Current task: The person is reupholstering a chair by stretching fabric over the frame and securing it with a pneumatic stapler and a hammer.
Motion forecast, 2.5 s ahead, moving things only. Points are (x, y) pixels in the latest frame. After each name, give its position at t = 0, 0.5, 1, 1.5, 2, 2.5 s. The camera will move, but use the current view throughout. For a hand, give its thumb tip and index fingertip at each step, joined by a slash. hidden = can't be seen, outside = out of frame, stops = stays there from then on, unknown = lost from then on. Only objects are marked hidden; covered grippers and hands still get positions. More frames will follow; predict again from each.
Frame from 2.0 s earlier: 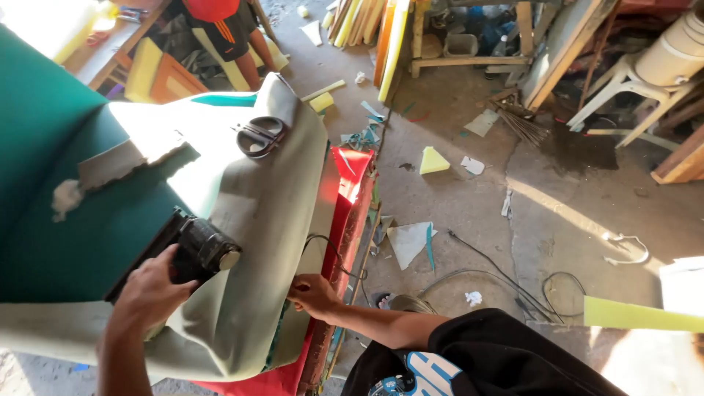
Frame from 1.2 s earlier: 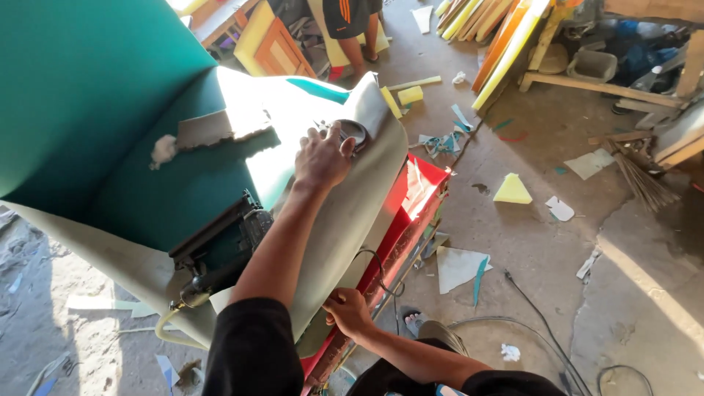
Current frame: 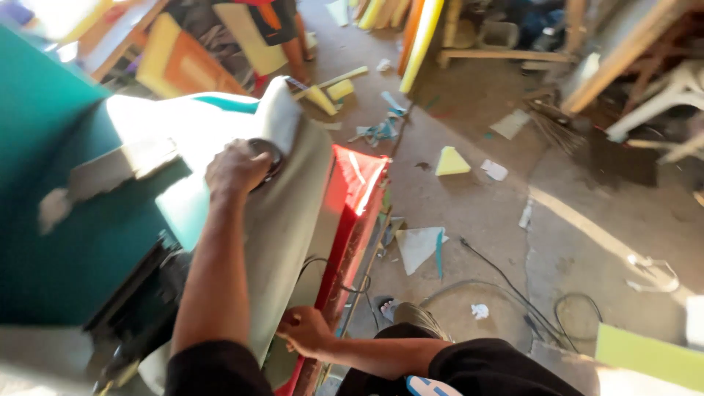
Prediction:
left hand: (265, 156)/(247, 154) (270, 154)/(235, 157) (267, 151)/(234, 153) (268, 151)/(233, 152) (258, 168)/(236, 156) outside/(250, 392)
right hand: (277, 327)/(281, 333) (284, 319)/(284, 320) (278, 318)/(277, 318) (285, 316)/(283, 321) (289, 315)/(293, 312) (308, 299)/(313, 293)

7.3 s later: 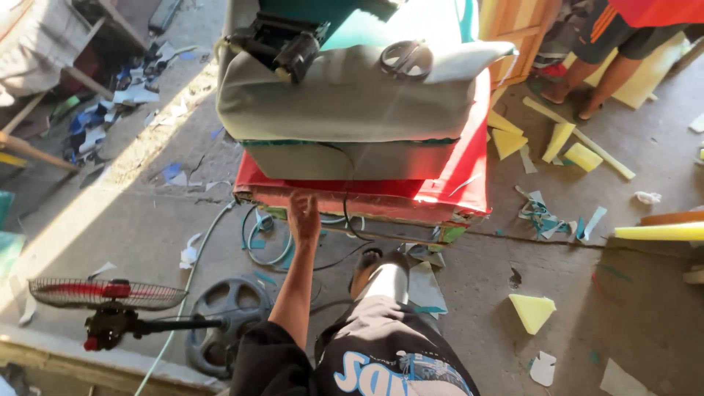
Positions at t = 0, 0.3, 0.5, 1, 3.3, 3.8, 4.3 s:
left hand: (311, 193)/(302, 187) (288, 122)/(263, 131) (297, 112)/(269, 132) (313, 99)/(296, 107) unknown

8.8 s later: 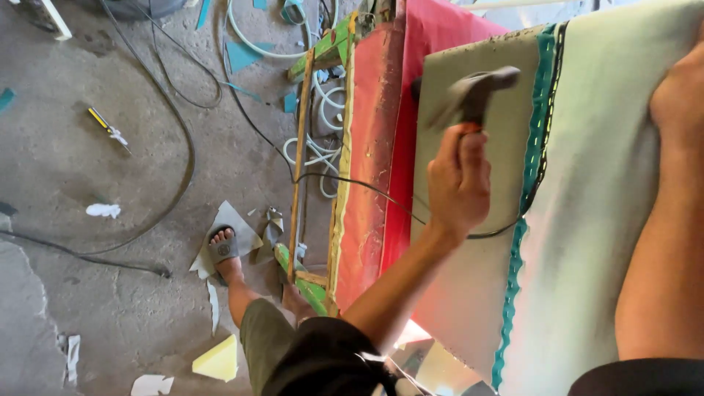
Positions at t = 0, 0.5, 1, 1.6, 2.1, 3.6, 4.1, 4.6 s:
claw hammer: (473, 105) (511, 102) (518, 94) (524, 73) (456, 34) (506, 138) (345, 210) (496, 346)
left hand: (472, 136)/(485, 144) (508, 121)/(504, 142) (520, 113)/(519, 125) (522, 93)/(526, 109) (465, 59)/(488, 73) (496, 165)/(493, 172) (356, 223)/(361, 230) (473, 380)/(493, 347)

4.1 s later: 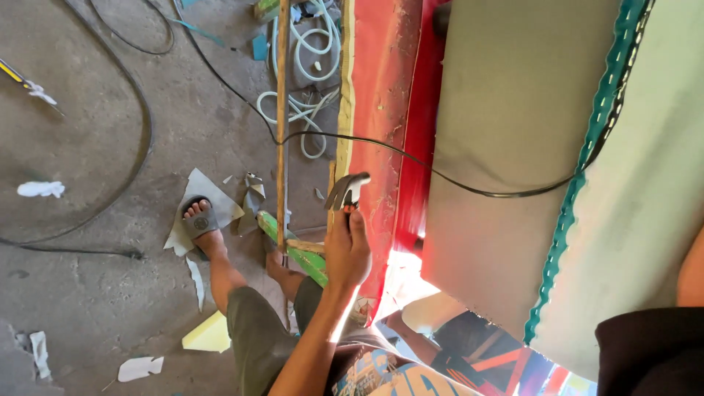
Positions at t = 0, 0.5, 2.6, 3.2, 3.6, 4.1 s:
black pneumatic stapler: hidden outside hidden (356, 180) (445, 175) (524, 209)
claw hammer: (349, 200) (570, 380) hidden hidden hidden hidden
black piping cord: (495, 195) (495, 195) (495, 195) (501, 187) (483, 221) (490, 241)
left hand: (364, 217)/(368, 222) outside/(571, 386) outside (308, 226)/(299, 213) (399, 171)/(406, 184) (447, 206)/(466, 189)

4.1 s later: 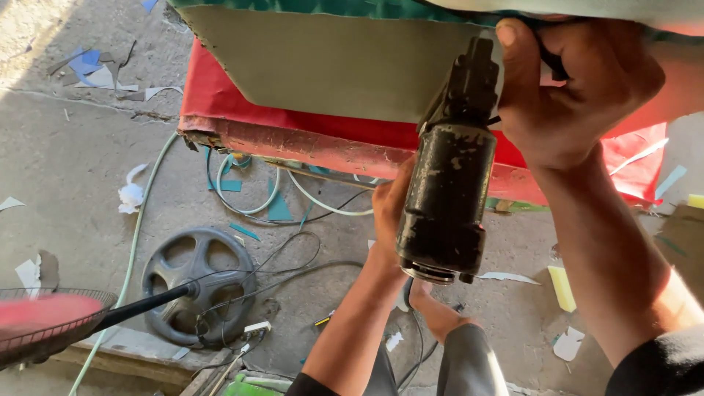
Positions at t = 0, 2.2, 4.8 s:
black pneumatic stapler: (451, 176) (379, 156) (382, 182)
black piping cord: (553, 66) (592, 75) (595, 62)
left hand: (444, 190)/(434, 155) (410, 184)/(403, 124) (456, 197)/(421, 123)
right hand: (513, 24)/(543, 69) (598, 9)/(524, 20) outside

